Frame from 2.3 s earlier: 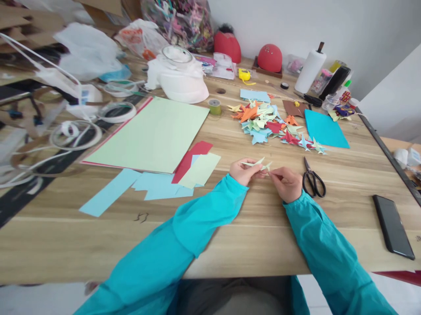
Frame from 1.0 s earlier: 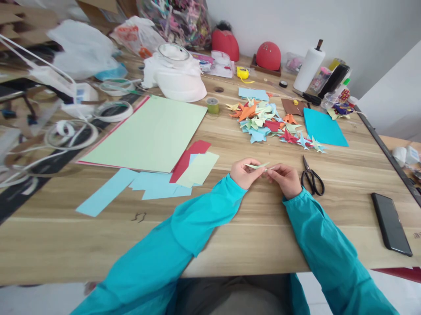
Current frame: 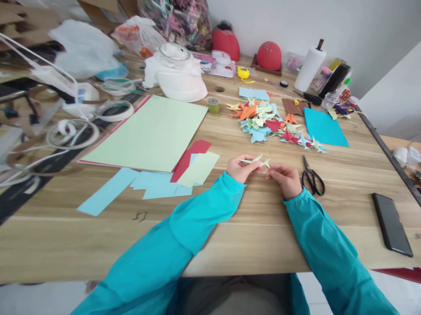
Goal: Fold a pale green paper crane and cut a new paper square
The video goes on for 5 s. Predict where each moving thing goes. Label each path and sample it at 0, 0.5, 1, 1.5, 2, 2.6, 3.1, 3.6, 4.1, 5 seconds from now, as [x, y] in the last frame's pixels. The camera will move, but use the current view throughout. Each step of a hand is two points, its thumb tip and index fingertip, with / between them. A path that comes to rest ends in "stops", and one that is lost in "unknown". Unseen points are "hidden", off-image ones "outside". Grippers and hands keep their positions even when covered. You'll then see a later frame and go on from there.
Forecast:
pale green paper crane: [259, 163] [261, 166] [262, 170] [264, 173] [266, 174] [266, 173] [266, 171] [261, 167] stops
left hand: [264, 162]/[257, 161] [268, 166]/[262, 166] [267, 171]/[265, 168] [266, 173]/[269, 175] [267, 174]/[271, 176] [268, 174]/[270, 175] [269, 172]/[267, 171] [269, 170]/[264, 166] stops
right hand: [270, 171]/[268, 167] [271, 170]/[268, 168] [273, 168]/[273, 169] [273, 167]/[275, 169] [272, 167]/[274, 169] [275, 166]/[274, 159] [277, 164]/[275, 158] [270, 170]/[270, 166] stops

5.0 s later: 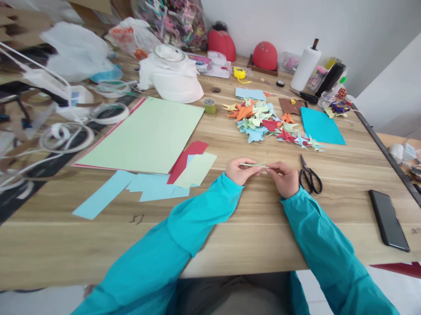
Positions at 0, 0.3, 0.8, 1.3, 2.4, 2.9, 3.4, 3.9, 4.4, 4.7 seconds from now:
right hand: [266, 170]/[265, 168] [269, 167]/[270, 166] [270, 165]/[270, 175] [275, 162]/[270, 166] [267, 170]/[264, 168] [266, 170]/[264, 168] [267, 170]/[265, 168] [266, 175]/[262, 171] [269, 172]/[265, 172] [292, 161]/[287, 161]

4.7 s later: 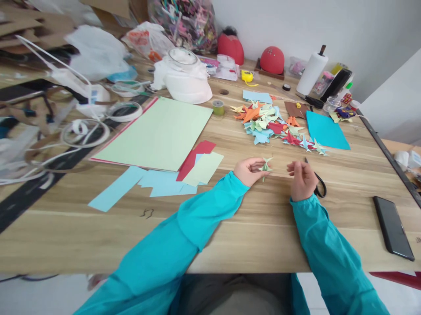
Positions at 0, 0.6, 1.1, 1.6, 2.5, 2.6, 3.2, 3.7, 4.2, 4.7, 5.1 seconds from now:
pale green paper crane: [266, 167] [266, 169] [269, 171] [268, 171] [269, 176] stops
black scissors: [316, 181] [311, 175] [298, 220] [293, 212] [283, 211] [283, 212] [283, 216] [285, 218] [286, 220] stops
left hand: [272, 176]/[266, 164] [272, 178]/[266, 165] [274, 180]/[272, 168] [273, 178]/[273, 167] [272, 185]/[273, 172] [270, 186]/[272, 172] [269, 186]/[272, 175] stops
right hand: [298, 164]/[293, 164] [312, 182]/[313, 177] [314, 235]/[293, 213] [325, 220]/[285, 193] [287, 202]/[274, 200] [288, 204]/[274, 201] [285, 211]/[273, 206] [282, 212]/[272, 221] [285, 214]/[274, 211] stops

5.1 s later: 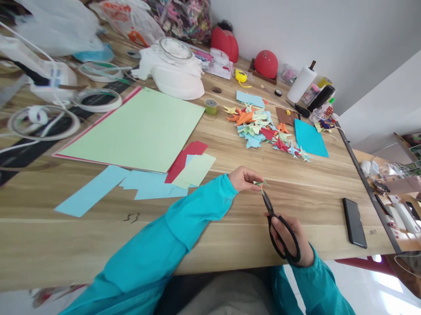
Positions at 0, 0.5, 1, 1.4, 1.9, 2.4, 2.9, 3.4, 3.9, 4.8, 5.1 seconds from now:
left hand: [261, 192]/[263, 182] [261, 192]/[263, 183] [262, 198]/[262, 188] [261, 200]/[260, 191] stops
right hand: [273, 218]/[263, 214] [274, 219]/[263, 215] [274, 222]/[261, 217] [275, 222]/[258, 219] [271, 225]/[258, 222] [272, 225]/[260, 222] [271, 226]/[259, 224] stops

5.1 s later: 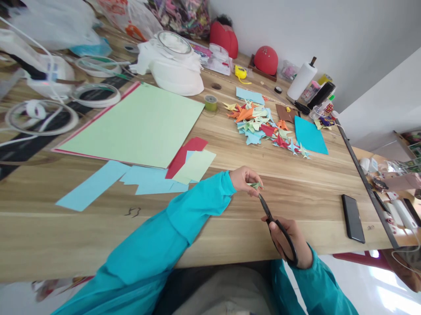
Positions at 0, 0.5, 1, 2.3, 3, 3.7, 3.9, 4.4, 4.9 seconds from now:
pale green paper crane: [257, 185] [257, 174] [260, 172] [260, 177] [258, 182] [259, 186] stops
black scissors: [274, 225] [280, 220] [274, 227] [270, 215] [274, 220] [275, 223] stops
left hand: [258, 197]/[261, 189] [262, 187]/[268, 174] [260, 182]/[268, 169] [262, 185]/[268, 179] [257, 192]/[261, 183] [260, 194]/[262, 186] stops
right hand: [269, 223]/[261, 221] [280, 220]/[274, 205] [287, 231]/[264, 207] [275, 212]/[259, 201] [280, 219]/[262, 209] [278, 222]/[262, 212] [277, 221]/[261, 214] stops

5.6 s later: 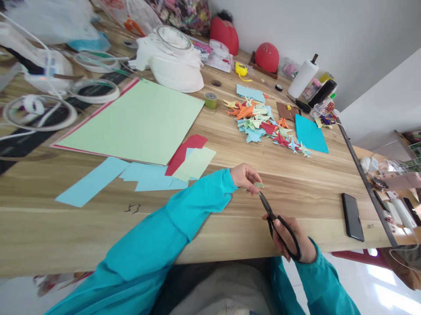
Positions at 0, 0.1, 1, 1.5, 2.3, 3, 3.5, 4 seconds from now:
pale green paper crane: [259, 185] [259, 185] [256, 168] [256, 162] [258, 168] stops
black scissors: [276, 223] [276, 223] [290, 193] [290, 174] [295, 175] stops
left hand: [259, 194]/[261, 186] [259, 194]/[261, 186] [259, 171]/[261, 168] [260, 172]/[261, 164] [262, 176]/[262, 167] [263, 177]/[261, 171] stops
right hand: [274, 219]/[262, 216] [274, 219]/[263, 216] [284, 197]/[292, 191] [290, 180]/[290, 178] [263, 174]/[259, 170] stops

